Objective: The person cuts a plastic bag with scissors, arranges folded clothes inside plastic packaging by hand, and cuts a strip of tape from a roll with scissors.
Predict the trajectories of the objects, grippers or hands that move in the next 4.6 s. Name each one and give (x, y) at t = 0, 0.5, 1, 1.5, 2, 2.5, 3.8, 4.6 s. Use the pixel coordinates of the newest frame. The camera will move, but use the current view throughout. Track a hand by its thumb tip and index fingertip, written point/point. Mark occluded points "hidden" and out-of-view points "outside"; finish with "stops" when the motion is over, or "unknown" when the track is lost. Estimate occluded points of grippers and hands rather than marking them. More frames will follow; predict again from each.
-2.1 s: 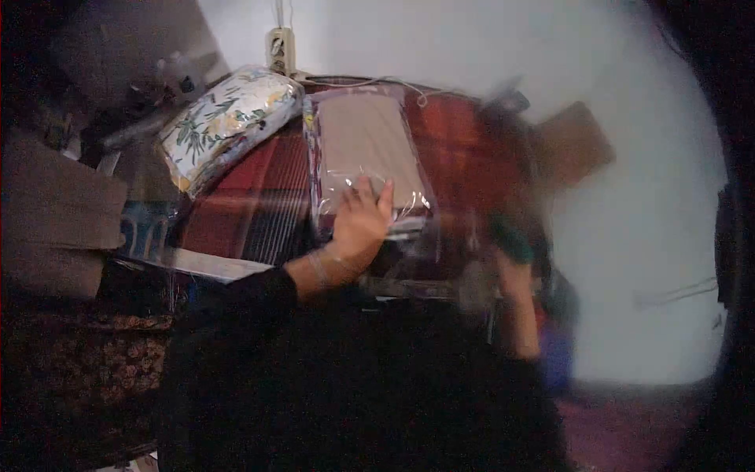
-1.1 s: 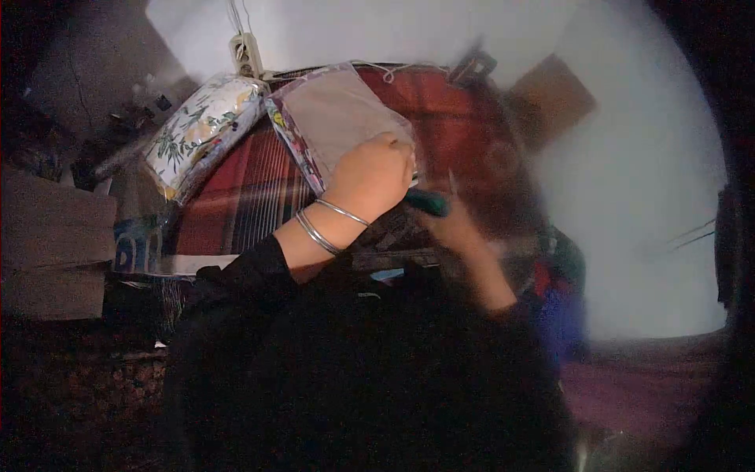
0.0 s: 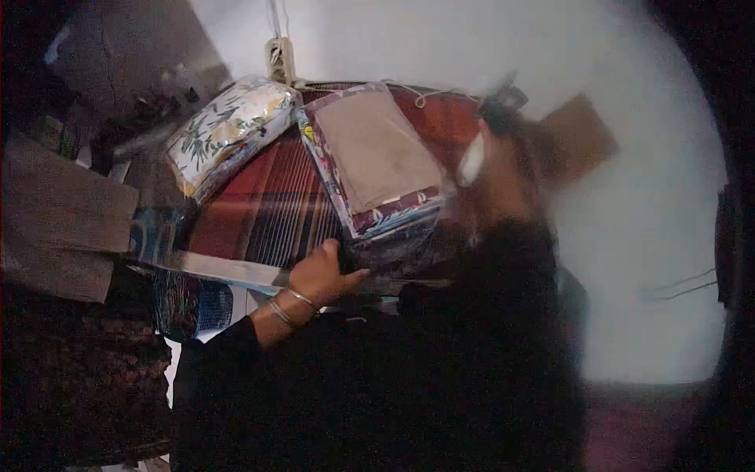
clear plastic bag of folded clothes: (375, 168) (379, 165) (285, 154) (265, 173) (259, 169) (231, 165) (279, 170) (276, 196)
white spray bottle with green nozzle: (477, 151) (492, 147) stops
left hand: (364, 275)/(330, 250) (345, 252)/(339, 252) (167, 136)/(174, 164) (140, 142)/(140, 174) (137, 166)/(131, 201) (127, 271)/(133, 161) (318, 264)/(302, 165) (293, 254)/(266, 146)
right hand: (478, 121)/(494, 125) (453, 229)/(462, 216) (480, 136)/(478, 160) (505, 111)/(499, 132) (476, 146)/(476, 94) (504, 163)/(506, 138) (338, 65)/(299, 30) (306, 221)/(300, 169)

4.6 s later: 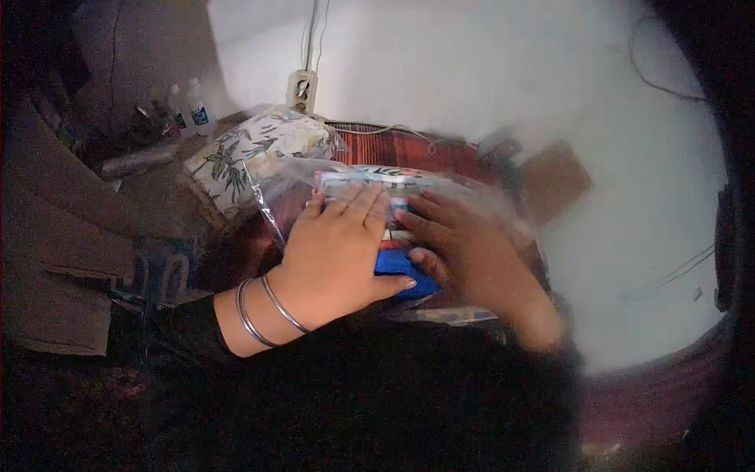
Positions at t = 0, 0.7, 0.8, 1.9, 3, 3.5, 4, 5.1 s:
clear plastic bag of folded clothes: (389, 234) (387, 226) (384, 226) (418, 222) (408, 239) (425, 230) (375, 233) (375, 223)
left hand: (396, 278)/(382, 194) (372, 281)/(380, 193) (363, 284)/(350, 200) (382, 280)/(406, 213) (356, 277)/(376, 206) (385, 276)/(403, 210) (390, 283)/(398, 229) (389, 281)/(389, 224)
right hand: (417, 254)/(409, 216) (415, 259)/(412, 215) (415, 260)/(413, 216) (523, 219)/(522, 190) (573, 290)/(569, 290) (591, 279)/(592, 280) (450, 181)/(451, 176) (437, 185)/(440, 186)

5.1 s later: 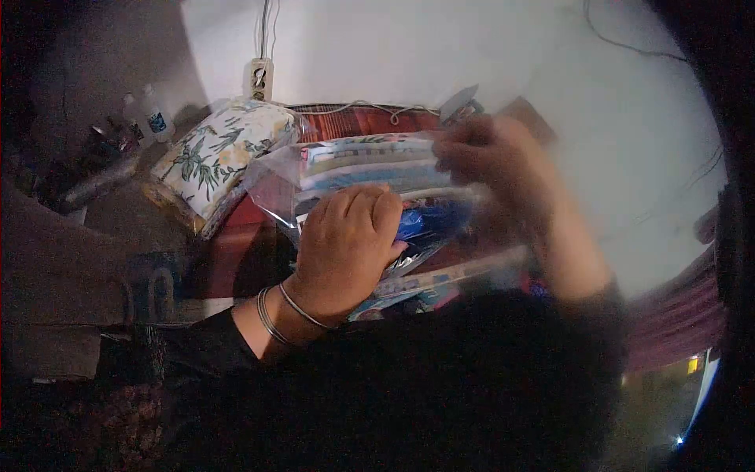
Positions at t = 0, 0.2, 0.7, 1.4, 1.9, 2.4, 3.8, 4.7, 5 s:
clear plastic bag of folded clothes: (377, 195) (379, 195) (380, 197) (381, 195) (378, 199) (384, 208) (415, 186) (421, 196) (404, 200)
left hand: (397, 249)/(394, 193) (393, 249)/(395, 195) (394, 252)/(397, 196) (397, 251)/(399, 193) (394, 256)/(398, 206) (398, 264)/(391, 208) (497, 232)/(473, 164) (490, 216)/(484, 150) (456, 229)/(445, 170)
right hand: (437, 151)/(436, 152) (420, 153)/(415, 137) (408, 175)/(398, 154) (415, 187)/(406, 171) (427, 192)/(420, 159) (452, 225)/(453, 182) (513, 189)/(472, 153) (492, 212)/(453, 171) (488, 204)/(454, 167)

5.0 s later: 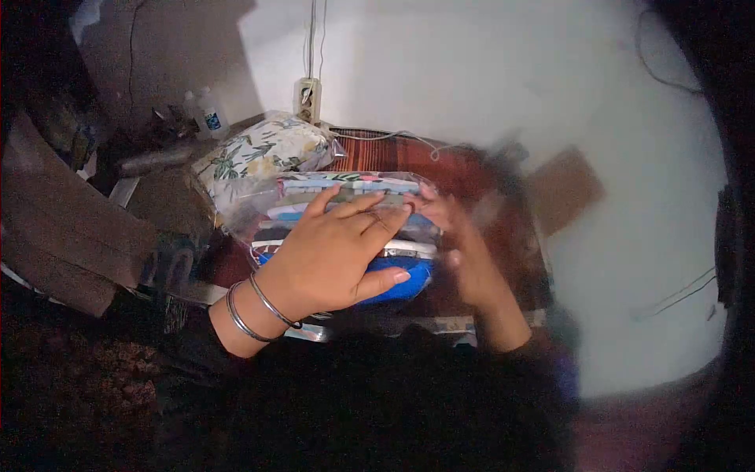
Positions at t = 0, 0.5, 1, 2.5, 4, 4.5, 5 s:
clear plastic bag of folded clothes: (344, 236) (349, 234) (344, 228) (439, 249) (349, 229) (348, 233) (350, 237)
left hand: (397, 277)/(401, 211) (391, 281)/(395, 223) (388, 285)/(394, 226) (430, 274)/(395, 221) (377, 265)/(393, 213) (385, 282)/(389, 238) (391, 283)/(389, 235)
right hand: (440, 256)/(418, 209) (396, 155)/(396, 177) (442, 185)/(445, 172) (558, 326)/(563, 327) (483, 247)/(417, 256) (492, 258)/(424, 272) (421, 300)/(411, 247)

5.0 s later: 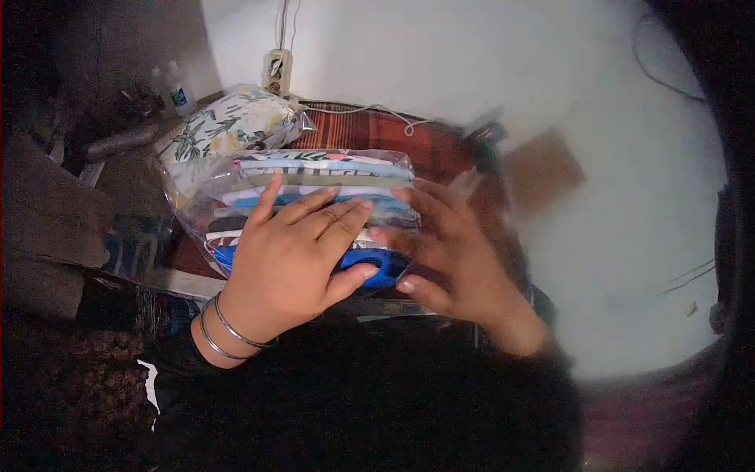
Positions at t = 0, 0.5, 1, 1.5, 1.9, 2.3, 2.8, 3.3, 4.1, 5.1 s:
clear plastic bag of folded clothes: (316, 218) (337, 222) (393, 229) (400, 230) (344, 228) (307, 221) (311, 217) (315, 220) (300, 230) (275, 248)
left hand: (364, 270)/(362, 215) (378, 268)/(362, 219) (373, 276)/(347, 211) (404, 284)/(351, 204) (389, 303)/(363, 207) (371, 305)/(362, 222) (368, 298)/(360, 218) (372, 299)/(365, 222) (269, 274)/(248, 196) (184, 168)/(188, 152)
right hand: (398, 288)/(387, 228) (427, 305)/(424, 243) (545, 285)/(547, 284) (542, 288)/(545, 284) (537, 217)/(533, 215) (390, 183)/(394, 183) (388, 174)/(403, 172) (384, 172)/(420, 101) (403, 158)/(425, 115) (235, 285)/(240, 228)

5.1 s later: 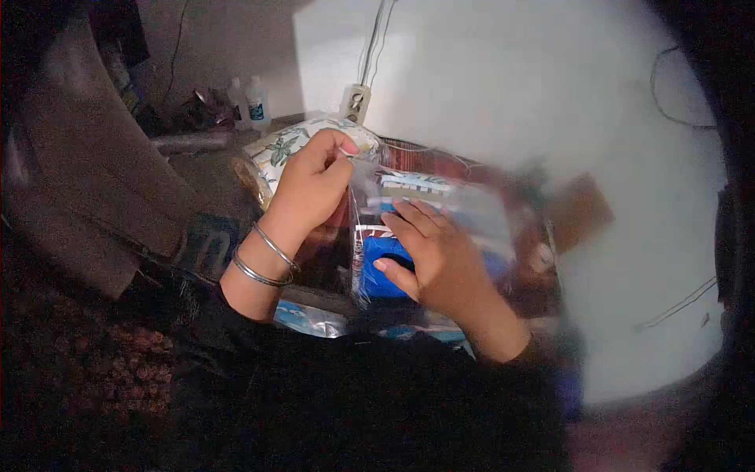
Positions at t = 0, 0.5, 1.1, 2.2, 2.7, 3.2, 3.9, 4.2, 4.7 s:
clear plastic bag of folded clothes: (425, 236) (432, 232) (431, 228) (433, 229) (428, 229) (425, 223) (428, 219) (437, 221) (438, 229)
left hand: (346, 161)/(351, 150) (326, 188)/(335, 163) (384, 252)/(394, 188) (400, 249)/(408, 195) (358, 180)/(350, 138) (348, 171)/(337, 163) (361, 177)/(347, 179) (407, 192)/(398, 190) (413, 205)/(404, 202)
right hand: (383, 263)/(395, 218) (386, 266)/(382, 220) (389, 269)/(386, 223) (413, 270)/(411, 234) (417, 238)/(420, 205) (391, 256)/(388, 211) (386, 263)/(383, 219) (378, 273)/(389, 234) (386, 287)/(382, 259)

